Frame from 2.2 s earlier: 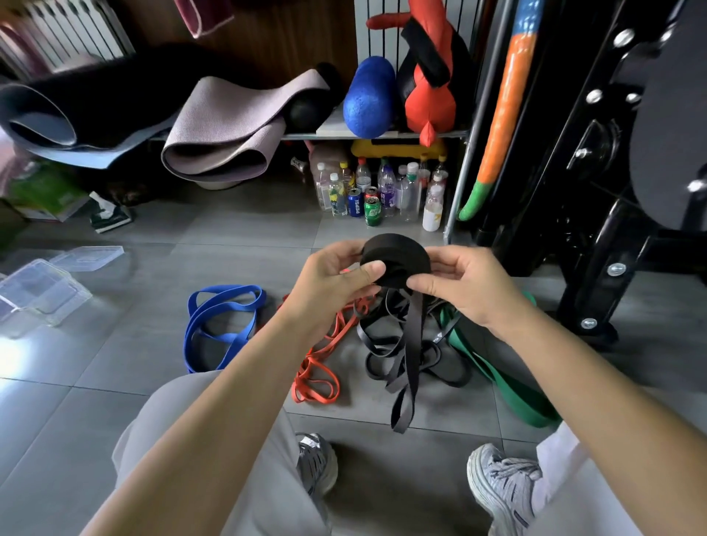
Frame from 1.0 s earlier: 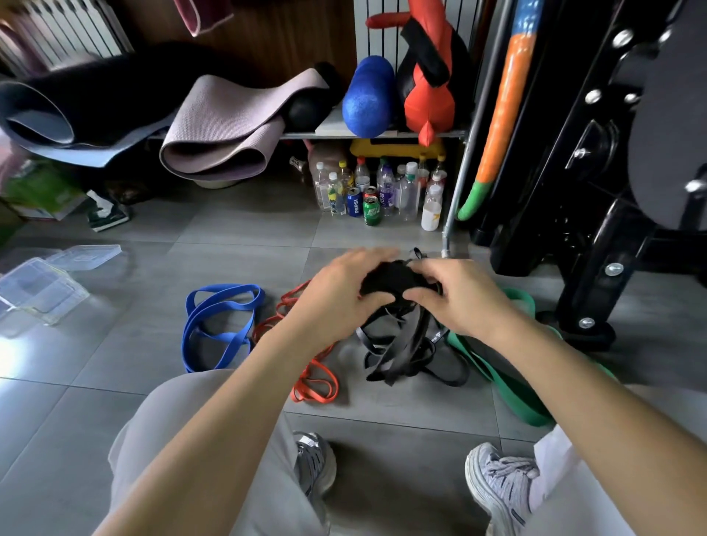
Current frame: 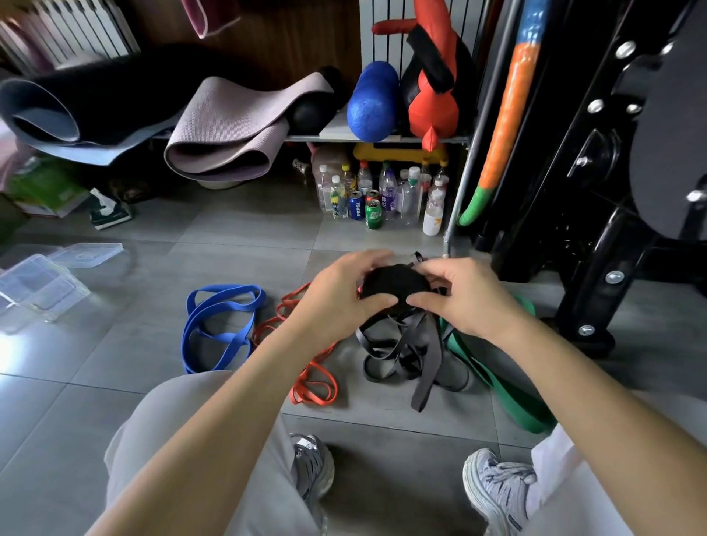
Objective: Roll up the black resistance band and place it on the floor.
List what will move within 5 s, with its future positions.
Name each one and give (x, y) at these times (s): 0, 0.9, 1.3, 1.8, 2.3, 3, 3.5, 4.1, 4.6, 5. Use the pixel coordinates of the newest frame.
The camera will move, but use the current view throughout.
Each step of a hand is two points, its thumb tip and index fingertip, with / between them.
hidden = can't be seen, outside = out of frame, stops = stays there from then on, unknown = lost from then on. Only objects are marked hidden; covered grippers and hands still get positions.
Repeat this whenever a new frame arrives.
black resistance band: (394, 287) (394, 260) (394, 286) (395, 258) (399, 306) (398, 272) (401, 289) (406, 303) (405, 283) (410, 294)
left hand: (391, 293)/(393, 250) (379, 269)/(368, 223) (387, 287)/(392, 261) (385, 263)/(377, 243) (390, 302)/(396, 281) (379, 282)/(376, 254) (380, 285)/(404, 251) (393, 311)/(409, 257) (390, 282)/(402, 237) (399, 300)/(402, 247)
right hand: (406, 299)/(399, 277) (412, 283)/(406, 255) (399, 305)/(396, 277) (412, 280)/(415, 249) (412, 315)/(401, 290) (417, 288)/(412, 262) (416, 307)/(412, 283) (415, 311)/(409, 287) (422, 292)/(420, 256) (424, 301)/(418, 268)

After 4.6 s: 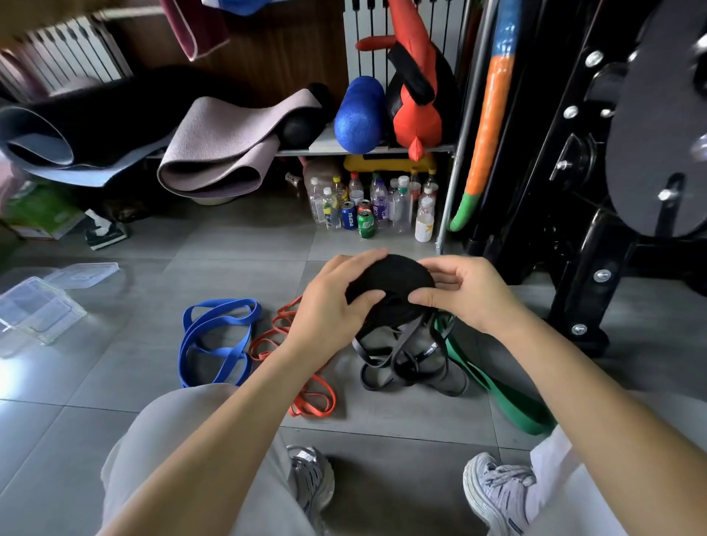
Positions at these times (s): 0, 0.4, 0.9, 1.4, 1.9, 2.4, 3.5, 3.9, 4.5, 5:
black resistance band: (390, 290) (396, 300) (374, 266) (384, 294) (386, 285) (384, 288) (380, 290) (392, 277) (393, 323) (410, 398)
left hand: (376, 290)/(384, 246) (384, 306)/(385, 255) (359, 273)/(358, 223) (373, 300)/(365, 252) (375, 286)/(382, 238) (376, 285)/(370, 250) (363, 284)/(364, 257) (363, 273)/(366, 259) (376, 321)/(378, 314) (396, 398)/(389, 396)
right hand: (407, 298)/(403, 263) (409, 307)/(402, 275) (420, 293)/(411, 265) (409, 302)/(401, 275) (416, 287)/(411, 254) (415, 298)/(411, 271) (423, 293)/(423, 272) (430, 281)/(435, 277) (415, 324)/(424, 317) (427, 401)/(434, 402)

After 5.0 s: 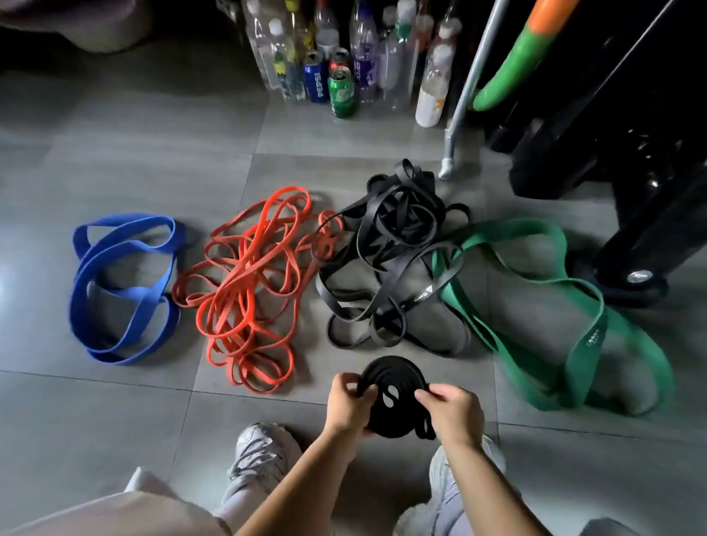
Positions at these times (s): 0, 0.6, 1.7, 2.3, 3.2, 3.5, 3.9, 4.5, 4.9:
black resistance band: (392, 396) (397, 386) (391, 375) stops
wide black resistance band: (402, 210) (402, 210) (384, 191) outside outside (342, 85) outside (330, 75) (273, 84)
left hand: (372, 386)/(363, 380) (380, 390)/(380, 354) (381, 181)/(363, 162) unknown
right hand: (415, 391)/(425, 387) (411, 389)/(421, 388) (395, 237)/(440, 149) (316, 144)/(343, 97) (357, 214)/(398, 147) (390, 331)/(399, 300) unknown

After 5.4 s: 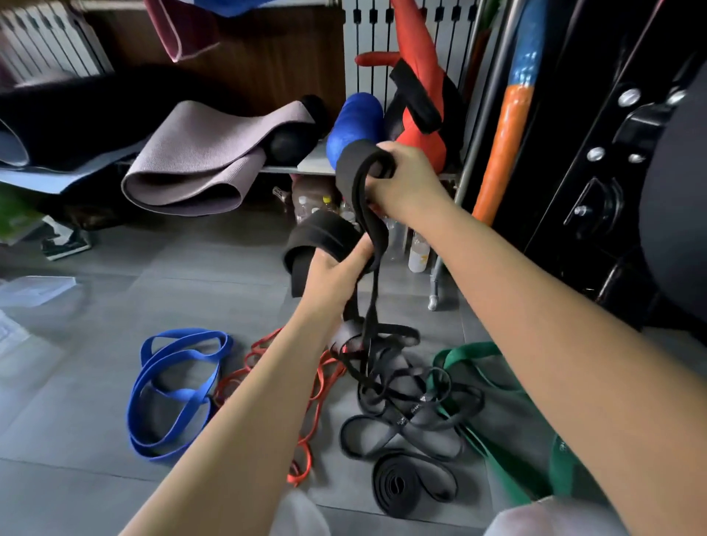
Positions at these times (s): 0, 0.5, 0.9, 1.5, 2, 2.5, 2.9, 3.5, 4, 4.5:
wide black resistance band: (362, 210) (375, 206) (402, 198) (445, 290) (486, 259) (462, 249) (444, 302) (382, 368) (390, 344) (398, 332)
thin black resistance band: (403, 409) (403, 409) (401, 378) (382, 294) (378, 287) (368, 403) stops
left hand: (375, 231)/(371, 242) (344, 279)/(349, 301) (401, 358)/(394, 335) (374, 256)/(374, 250) (376, 230)/(374, 227) (472, 311)/(466, 293) (342, 316)/(356, 326) (386, 357)/(393, 305) (376, 332)/(397, 315) (345, 345)/(362, 312)
right hand: (362, 182)/(363, 182) (391, 202)/(390, 183) (408, 201)/(406, 189) (449, 288)/(465, 285) (488, 252)/(498, 245) (476, 183)/(495, 192) (474, 209)/(473, 209) (377, 386)/(382, 318) (382, 370)/(382, 336) (420, 367)/(419, 333)

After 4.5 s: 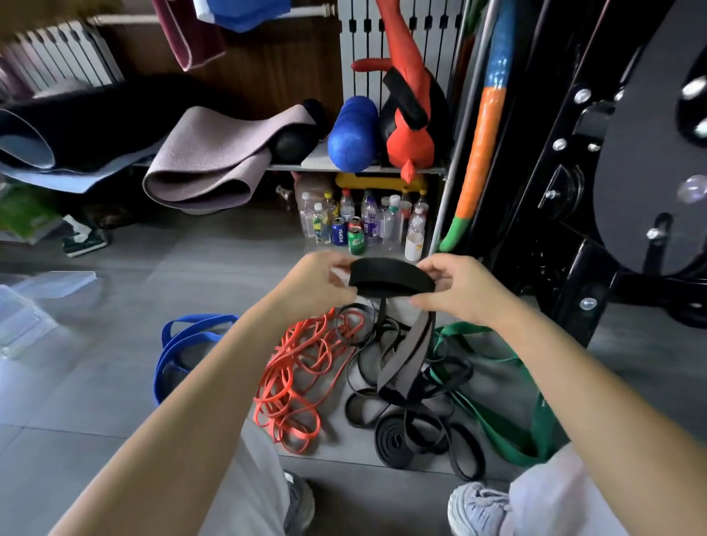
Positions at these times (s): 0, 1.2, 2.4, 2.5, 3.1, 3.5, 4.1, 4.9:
wide black resistance band: (391, 279) (375, 232) (264, 352) (248, 467) (281, 476) (308, 471) (336, 502) (329, 505)
left hand: (350, 290)/(362, 266) (349, 226)/(339, 212) (210, 377)/(210, 358) (231, 444)/(228, 428) (278, 498)/(276, 471) (296, 496)/(298, 463) (323, 530)/(327, 454) outside/(329, 485)
right hand: (408, 304)/(407, 279) (407, 339)/(407, 328) (313, 465)/(329, 420) (295, 484)/(322, 412) (295, 502)/(284, 454) (322, 515)/(308, 463) (341, 535)/(324, 491) outside/(325, 498)

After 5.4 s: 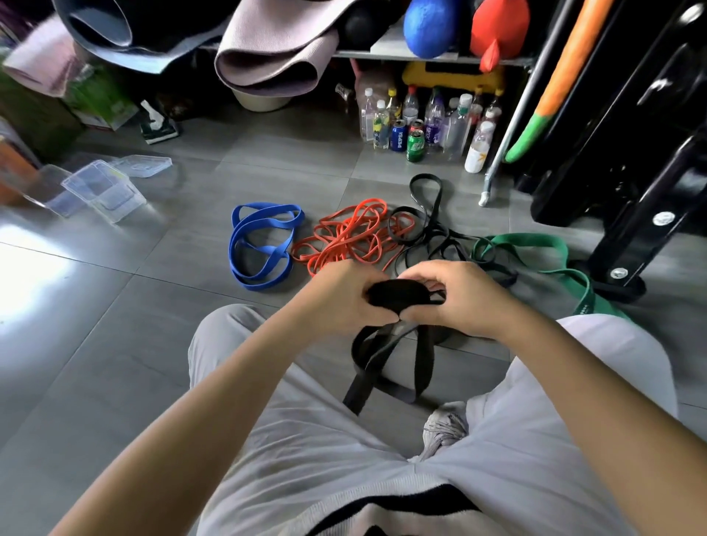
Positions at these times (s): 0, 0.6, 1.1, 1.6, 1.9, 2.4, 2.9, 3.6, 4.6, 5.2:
wide black resistance band: (398, 295) (396, 290) (395, 266) (389, 283) (390, 261) (392, 250) (389, 253) (380, 264) (364, 69) (364, 207)
left hand: (397, 314)/(394, 299) (402, 317)/(399, 284) (389, 275)/(389, 246) (385, 301)/(398, 256) (385, 278)/(393, 243) (390, 270)/(388, 226) (379, 262)/(387, 222) (384, 276)/(394, 227) (362, 84)/(350, 48) (370, 220)/(380, 187)
right hand: (399, 316)/(391, 285) (402, 315)/(396, 281) (397, 304)/(397, 265) (394, 306)/(383, 272) (397, 292)/(395, 246) (399, 285)/(401, 246) (394, 284)/(396, 238) (388, 281)/(379, 245) (386, 112)/(385, 56) (373, 234)/(375, 183)

